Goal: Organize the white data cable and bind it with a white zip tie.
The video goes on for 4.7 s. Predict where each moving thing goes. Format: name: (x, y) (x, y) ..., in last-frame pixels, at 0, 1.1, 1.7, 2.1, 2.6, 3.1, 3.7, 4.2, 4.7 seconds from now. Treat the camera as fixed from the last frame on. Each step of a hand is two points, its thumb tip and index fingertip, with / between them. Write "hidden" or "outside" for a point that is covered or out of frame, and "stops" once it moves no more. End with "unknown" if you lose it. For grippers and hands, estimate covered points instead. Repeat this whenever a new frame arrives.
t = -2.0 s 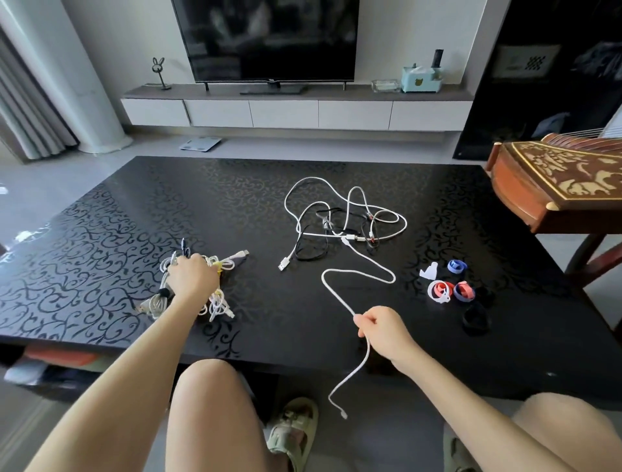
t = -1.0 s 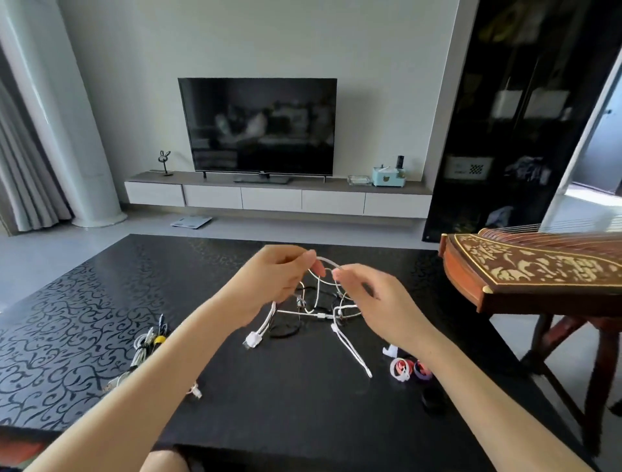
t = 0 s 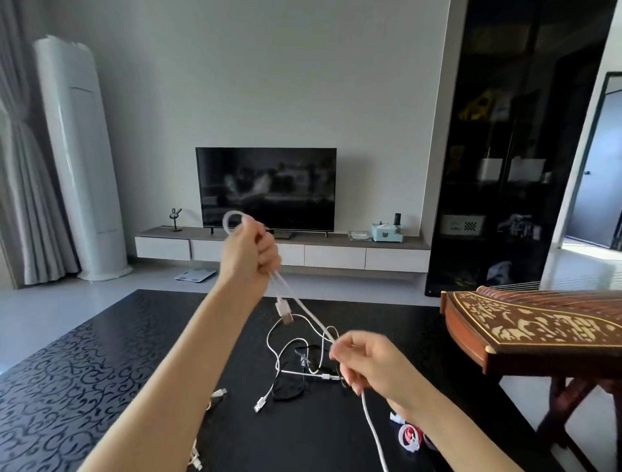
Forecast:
white data cable: (282, 282) (328, 319) (342, 328) (331, 326) (333, 333) (310, 310) (306, 319) (335, 332) (341, 356)
left hand: (250, 215)/(261, 233) (360, 328)/(355, 342) (372, 329)/(369, 372) (348, 320)/(353, 332) (353, 304)/(364, 314) (303, 266)/(309, 277) (305, 265)/(319, 291) (352, 298)/(359, 315) (360, 341)/(362, 368)
right hand: (328, 349)/(329, 361) (345, 262)/(349, 272) (362, 253)/(368, 261) (361, 279)/(370, 303) (340, 289)/(335, 302) (346, 382)/(308, 371) (337, 357)/(331, 364) (334, 334)/(329, 355) (354, 339)/(361, 329)

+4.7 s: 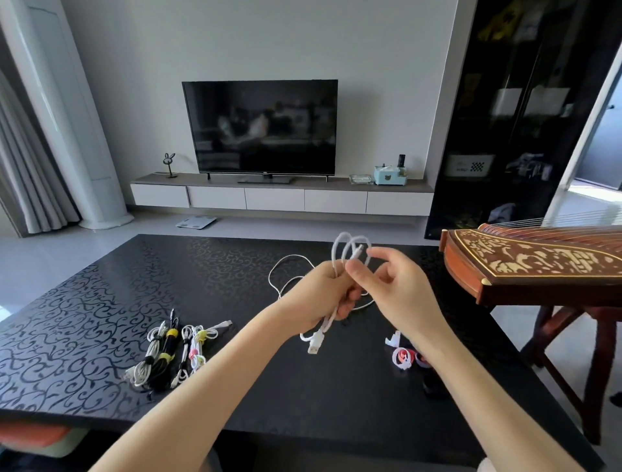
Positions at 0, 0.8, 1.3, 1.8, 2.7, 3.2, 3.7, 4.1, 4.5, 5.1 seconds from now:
white data cable: (338, 282) (349, 385) (334, 375) (376, 359) (370, 370) (356, 375) (354, 361) (352, 375) (361, 374) (383, 395)
white hook-and-loop cable tie: (401, 358) (401, 358) (398, 354) (399, 329) (401, 359) (374, 370) (406, 346) (372, 351) (376, 354) (396, 390)
left hand: (358, 269)/(359, 293) (371, 371)/(361, 394) (339, 347)/(345, 357) (395, 339)/(393, 351) (385, 339)/(394, 349) (379, 353)/(367, 362) (352, 337)/(371, 373) (367, 350)/(369, 391) (371, 337)/(362, 369) (391, 364)/(367, 393)
right hand: (351, 263)/(359, 257) (377, 378)/(378, 378) (396, 365)/(394, 353) (401, 341)/(395, 344) (404, 389)/(407, 397) (370, 400)/(360, 381) (407, 354)/(397, 360) (374, 360)/(374, 351) (375, 366)/(383, 351) (409, 380)/(405, 356)

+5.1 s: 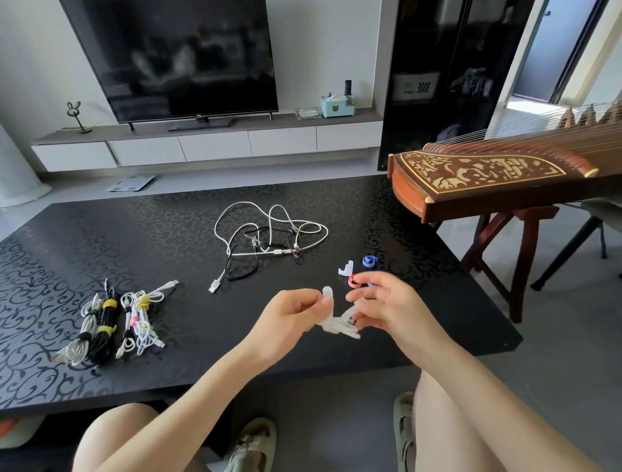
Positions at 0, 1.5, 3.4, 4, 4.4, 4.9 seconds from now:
white data cable: (326, 323) (327, 348) (338, 280) (302, 296) (276, 293) (276, 316)
white hook-and-loop cable tie: (335, 316) (331, 336) (338, 270) (329, 266) (313, 269) (300, 275)
left hand: (332, 292)/(309, 324) (341, 316)/(337, 346) (315, 279)/(328, 286) (313, 270)/(318, 268) (283, 254)/(290, 265) (304, 288)/(312, 284)
right hand: (354, 303)/(350, 282) (332, 308)/(327, 318) (348, 263)/(343, 255) (354, 272)/(341, 269) (352, 278)/(334, 288) (313, 282)/(320, 276)

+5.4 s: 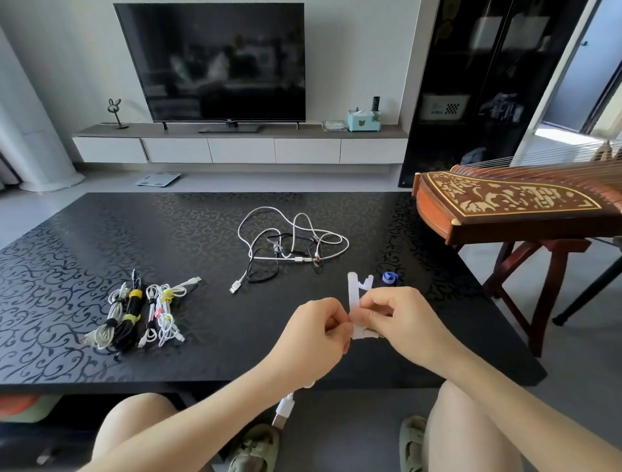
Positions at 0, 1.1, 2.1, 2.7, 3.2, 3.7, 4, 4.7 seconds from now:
white data cable: (326, 350) (321, 330) (336, 341) (330, 342) (327, 309) (361, 297) (345, 314) (301, 262)
white hook-and-loop cable tie: (354, 304) (347, 320) (357, 317) (344, 298) (356, 295) (386, 299) (353, 333) (307, 286)
left hand: (344, 321)/(347, 337) (334, 297)/(334, 320) (358, 322)/(356, 343) (344, 302)/(357, 314) (335, 303)/(342, 317) (352, 321)/(351, 302) (339, 289)/(368, 314) (302, 245)/(308, 257)
right hand: (347, 310)/(352, 323) (348, 338)/(334, 344) (389, 271)/(370, 290) (351, 304)/(346, 321) (356, 296)/(352, 327) (381, 296)/(369, 307) (361, 327)/(355, 321) (363, 274)/(369, 271)

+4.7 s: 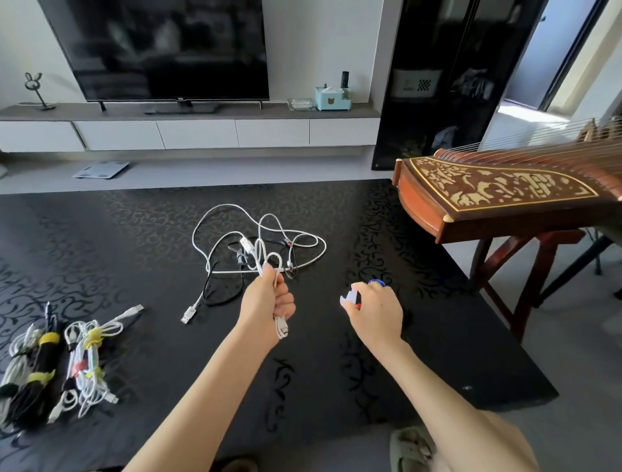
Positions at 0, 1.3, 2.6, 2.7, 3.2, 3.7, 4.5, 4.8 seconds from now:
white data cable: (269, 287) (282, 325) (294, 396) (309, 395) (304, 384) (302, 404) (311, 450) (319, 441)
white hook-and-loop cable tie: (279, 319) (277, 406) (279, 436) (280, 440) (283, 430) (276, 442) hidden hidden
white hook-and-loop cable tie: (351, 297) (332, 354) (311, 344) (310, 355) (295, 348) (321, 387) (342, 421) (335, 419)
left hand: (270, 264)/(279, 281) (325, 320)/(306, 335) (308, 350)/(321, 382) (317, 361)/(321, 400) (303, 334)/(331, 368) (319, 347)/(320, 390) (344, 402)/(327, 435) (348, 408)/(334, 424)
right hand: (347, 291)/(354, 286) (374, 371)/(343, 386) (324, 369)/(308, 376) (318, 366)/(304, 366) (317, 385)/(335, 352) (366, 411)/(347, 375) (345, 365)/(346, 364) (346, 358)/(339, 380)

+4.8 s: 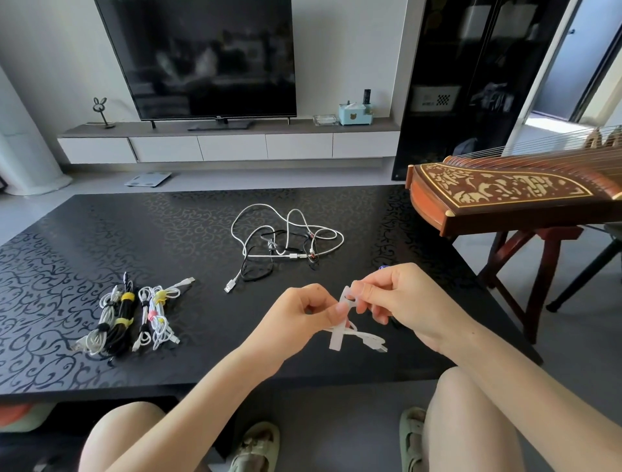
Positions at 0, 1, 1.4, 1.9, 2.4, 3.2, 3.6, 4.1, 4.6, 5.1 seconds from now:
white data cable: (328, 328) (328, 328) (333, 328) (336, 310) (361, 309) (320, 285) (314, 280) (334, 310) (328, 296) (320, 301)
white hook-and-loop cable tie: hidden hidden hidden (303, 335) (303, 328) (303, 318) (306, 320) (309, 324) stops
white hook-and-loop cable tie: (340, 321) (337, 320) (348, 294) (350, 269) (361, 267) (343, 288) (334, 298) (354, 282) (357, 283) (334, 284)
left hand: (347, 304)/(339, 324) (350, 298)/(343, 318) (336, 316)/(329, 334) (340, 304)/(345, 321) (373, 305)/(357, 302) (327, 271)/(321, 276) (311, 265)/(311, 279) (345, 298)/(329, 311) (337, 280)/(336, 283) (329, 293)/(332, 287)
right hand: (348, 283)/(343, 297) (334, 291)/(336, 307) (347, 241)/(348, 258) (346, 217)/(352, 224) (357, 226)/(356, 237) (366, 310)/(354, 307) (348, 330)/(336, 332) (354, 279)/(339, 264) (391, 273)/(375, 256) (347, 294)/(337, 306)

